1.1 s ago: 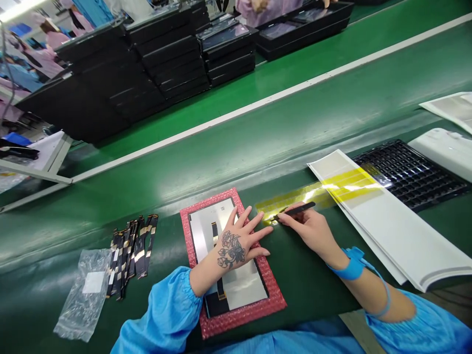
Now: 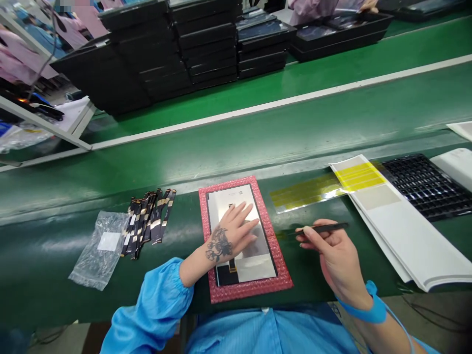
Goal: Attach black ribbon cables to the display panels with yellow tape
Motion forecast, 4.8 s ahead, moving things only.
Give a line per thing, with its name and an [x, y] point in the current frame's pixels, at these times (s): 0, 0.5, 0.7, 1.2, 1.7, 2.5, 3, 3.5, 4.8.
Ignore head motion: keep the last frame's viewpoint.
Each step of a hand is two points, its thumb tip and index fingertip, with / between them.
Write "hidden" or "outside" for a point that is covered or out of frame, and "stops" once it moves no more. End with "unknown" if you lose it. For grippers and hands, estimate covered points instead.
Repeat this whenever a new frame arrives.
black tweezers: [319, 229] [260, 262] [259, 262] [259, 262] [260, 262] [260, 263] [261, 263] [261, 262] [269, 265]
small piece of yellow tape: [282, 234] [230, 272] [230, 269] [231, 268] [231, 269] [231, 269] [232, 269] [233, 270] hidden
left hand: [255, 238]/[258, 222] [218, 275]/[223, 260] [217, 274]/[223, 259] [217, 275]/[223, 260] [217, 278]/[225, 266] [220, 279]/[225, 263] [219, 279]/[225, 266] [225, 283]/[233, 273] [235, 289]/[236, 265]
right hand: [303, 229]/[311, 225] [244, 263]/[256, 259] [243, 263]/[257, 260] [243, 263]/[255, 260] [243, 262]/[255, 262] [244, 263]/[255, 262] [245, 263]/[256, 261] [245, 263]/[256, 262] [254, 264]/[259, 263]

